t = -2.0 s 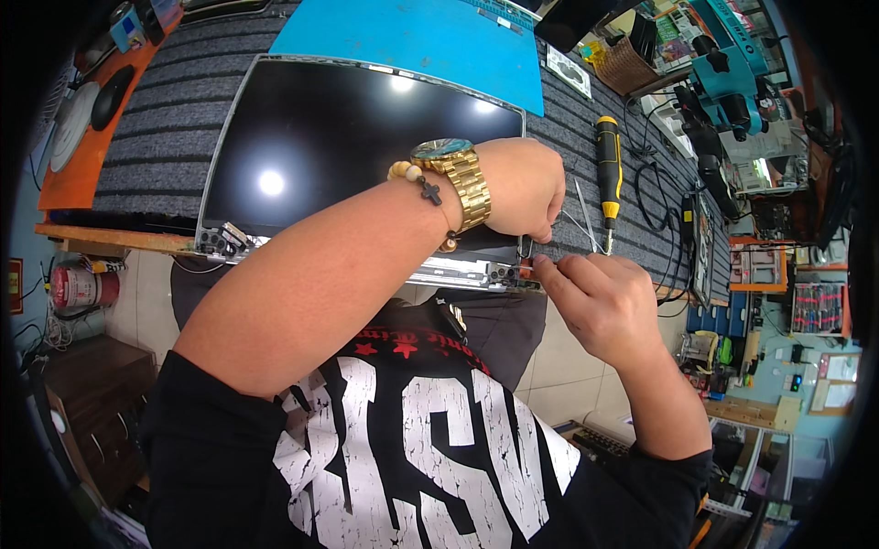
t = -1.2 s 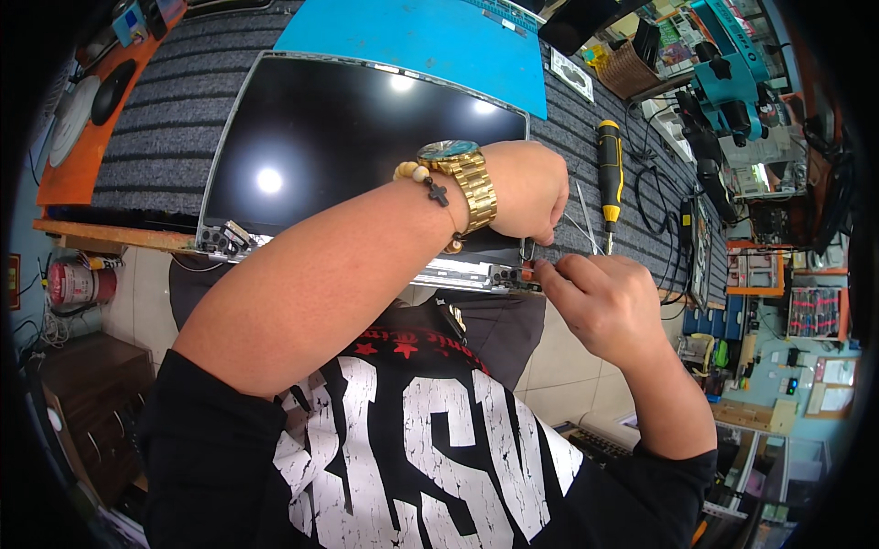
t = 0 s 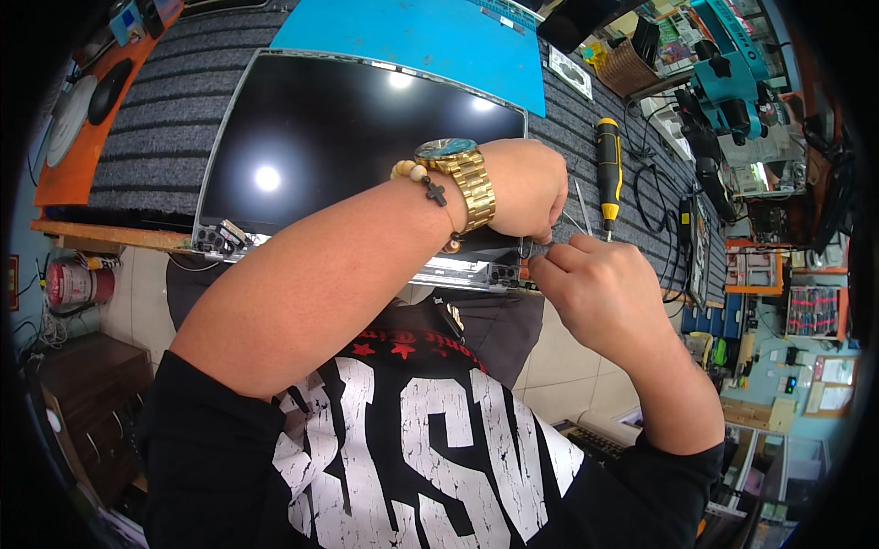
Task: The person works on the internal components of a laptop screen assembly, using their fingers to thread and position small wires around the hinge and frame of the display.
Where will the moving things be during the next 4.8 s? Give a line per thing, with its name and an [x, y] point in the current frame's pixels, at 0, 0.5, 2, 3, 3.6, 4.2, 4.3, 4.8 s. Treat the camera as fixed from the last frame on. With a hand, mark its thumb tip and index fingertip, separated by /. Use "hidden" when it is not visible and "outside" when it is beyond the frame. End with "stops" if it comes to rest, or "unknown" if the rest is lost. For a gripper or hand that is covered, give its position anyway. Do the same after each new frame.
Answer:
metal tweezers: [527, 265] [524, 266] [560, 283] [536, 263] [534, 261] [544, 261] stops
left hand: [542, 233]/[535, 225] [540, 233]/[535, 225] [548, 232]/[537, 218] [434, 301]/[448, 281] [432, 295]/[460, 280] [452, 300]/[482, 279] stops
right hand: [559, 286]/[564, 285] [556, 284]/[561, 282] [571, 294]/[571, 281] [560, 281]/[561, 263] [557, 285]/[555, 260] [572, 284]/[570, 255] [573, 285]/[568, 254] [578, 288]/[572, 257]

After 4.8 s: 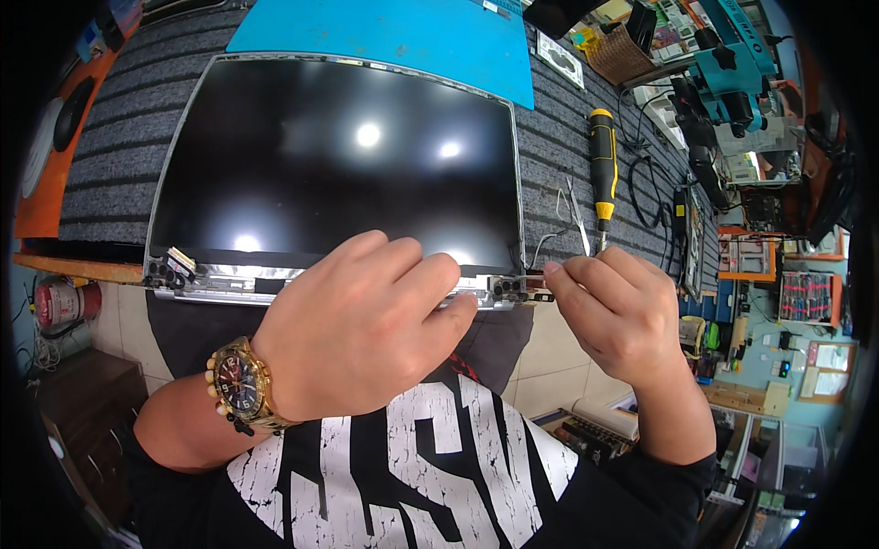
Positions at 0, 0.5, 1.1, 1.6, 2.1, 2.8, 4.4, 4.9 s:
laptop screen assembly: [342, 169] [343, 169] [344, 169] [345, 169] [345, 169] [344, 177] [311, 172] [250, 198]
metal tweezers: [538, 274] [538, 275] [537, 276] [532, 279] [531, 278] [567, 277] [498, 381] [483, 360]
right hand: [573, 302]/[566, 270] [572, 302]/[567, 270] [568, 297]/[565, 272] [561, 294]/[564, 283] [558, 290]/[568, 286] [575, 292]/[573, 277] [509, 384]/[512, 376] [508, 368]/[504, 351]

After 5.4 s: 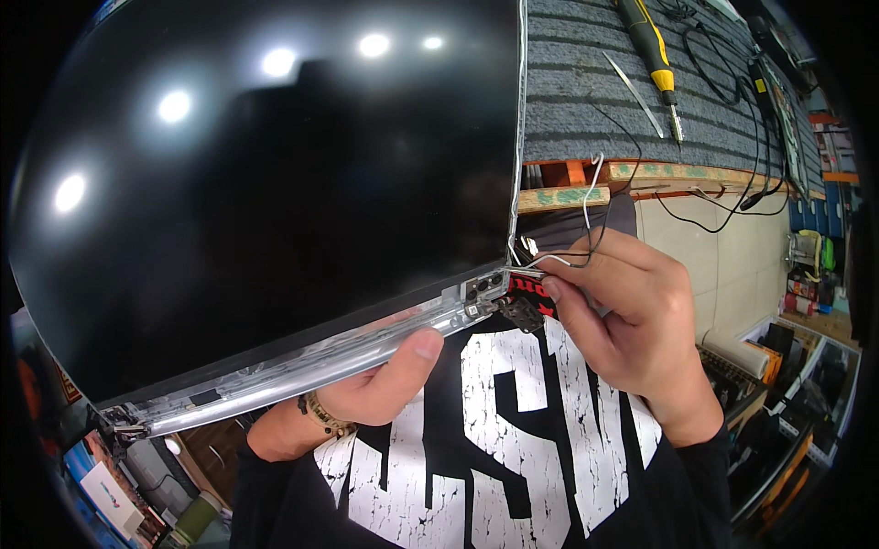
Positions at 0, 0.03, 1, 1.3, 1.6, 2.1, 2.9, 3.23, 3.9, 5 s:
laptop screen assembly: [288, 178] [287, 179] [274, 163] [287, 150] [286, 151] [289, 147] [283, 156] [276, 159] [273, 161] [278, 154]
metal tweezers: [533, 273] [532, 273] [531, 264] stops
left hand: [424, 348]/[436, 308] [426, 348]/[439, 308] [435, 322]/[439, 331] [442, 304]/[441, 324] [440, 303]/[438, 324] [433, 299]/[435, 314] [431, 304]/[435, 322] [437, 312]/[441, 326] [438, 314]/[448, 319] [430, 304]/[433, 323]
right hand: [563, 284]/[563, 273] [564, 283]/[562, 271] [564, 274]/[553, 258] [564, 264]/[555, 251] [554, 265]/[548, 253] [548, 262]/[543, 259] [556, 270]/[548, 254] [552, 269]/[545, 252] [551, 262]/[542, 256] [553, 270]/[546, 253]

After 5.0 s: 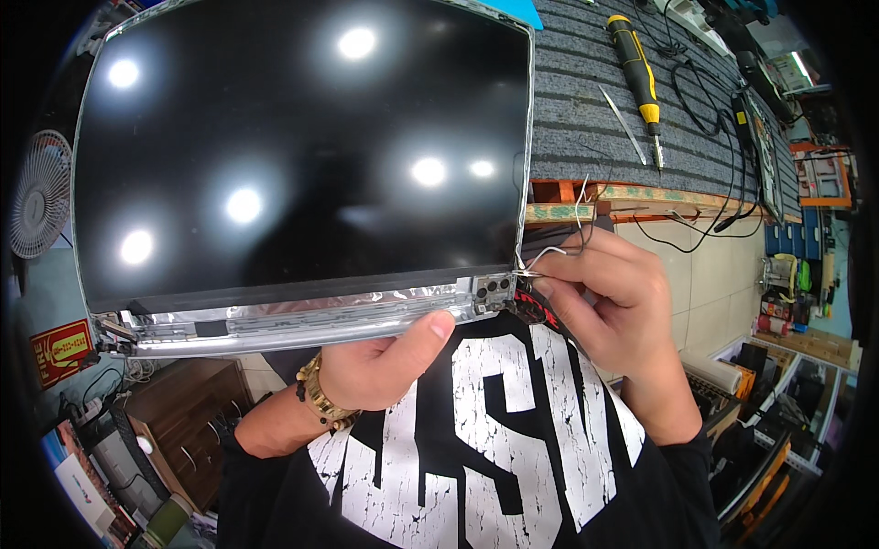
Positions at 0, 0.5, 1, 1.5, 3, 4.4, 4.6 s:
laptop screen assembly: [302, 156] [302, 167] [293, 167] [298, 162] [290, 166] [282, 170] [281, 169]
metal tweezers: [530, 274] [529, 273] [545, 267] [543, 253] [531, 248] stops
left hand: [440, 313]/[441, 332] [437, 308]/[439, 314] [429, 304]/[436, 284] [435, 298]/[441, 288] [456, 307]/[465, 292] [453, 311]/[465, 284] [452, 316]/[464, 295]
right hand: [551, 287]/[547, 271] [568, 287]/[560, 270] [573, 279]/[576, 265] [570, 269]/[573, 253] [566, 282]/[562, 251] stops

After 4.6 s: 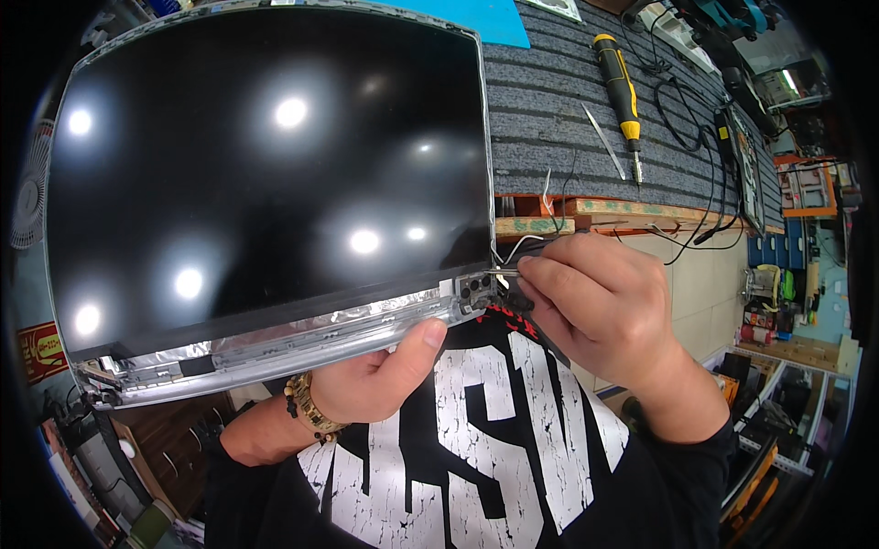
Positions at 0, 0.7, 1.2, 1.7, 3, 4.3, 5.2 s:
laptop screen assembly: [272, 181] [276, 178] [285, 170] [268, 180] [264, 192] [266, 193] [258, 192]
left hand: [436, 330]/[448, 310] [425, 333]/[432, 337] [415, 332]/[428, 328] [424, 351]/[443, 316] [438, 344]/[445, 333] [438, 345]/[443, 337] [424, 344]/[441, 315]

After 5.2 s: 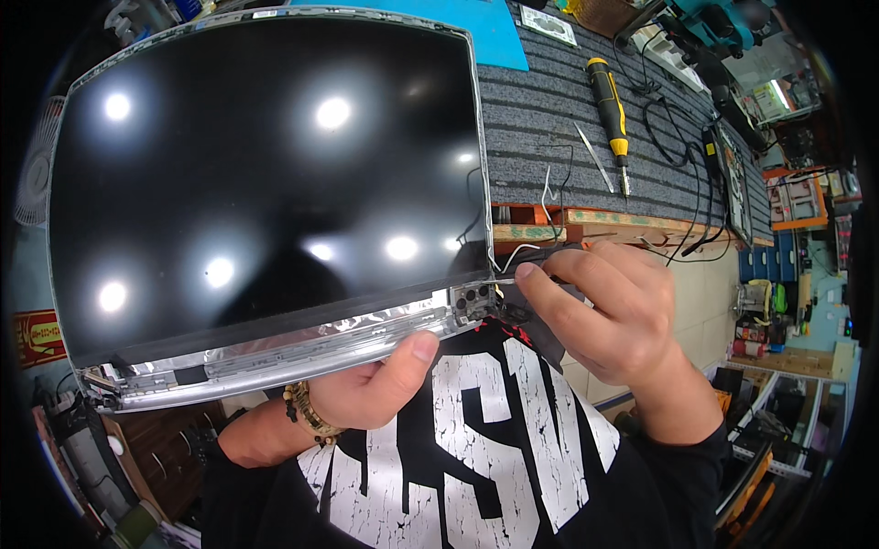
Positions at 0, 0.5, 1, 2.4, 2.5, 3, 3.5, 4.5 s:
laptop screen assembly: [272, 195] [276, 201] [267, 203] [189, 102] [194, 110] [178, 153] [177, 153] [159, 152]
metal tweezers: [508, 281] [511, 285] [514, 292] [499, 187] [505, 203] [535, 268] [535, 256] [504, 210]
left hand: [427, 347]/[443, 320] [433, 352]/[451, 316] [439, 354]/[457, 329] [402, 273]/[420, 263] [404, 292]/[422, 273] [425, 352]/[439, 329] [415, 349]/[434, 325] [381, 323]/[402, 270]
right hand: [553, 309]/[536, 271] [559, 307]/[546, 280] [564, 316]/[556, 288] [563, 223]/[546, 177] [567, 241]/[551, 195] [577, 287]/[574, 272] [579, 281]/[582, 266] [571, 257]/[560, 204]

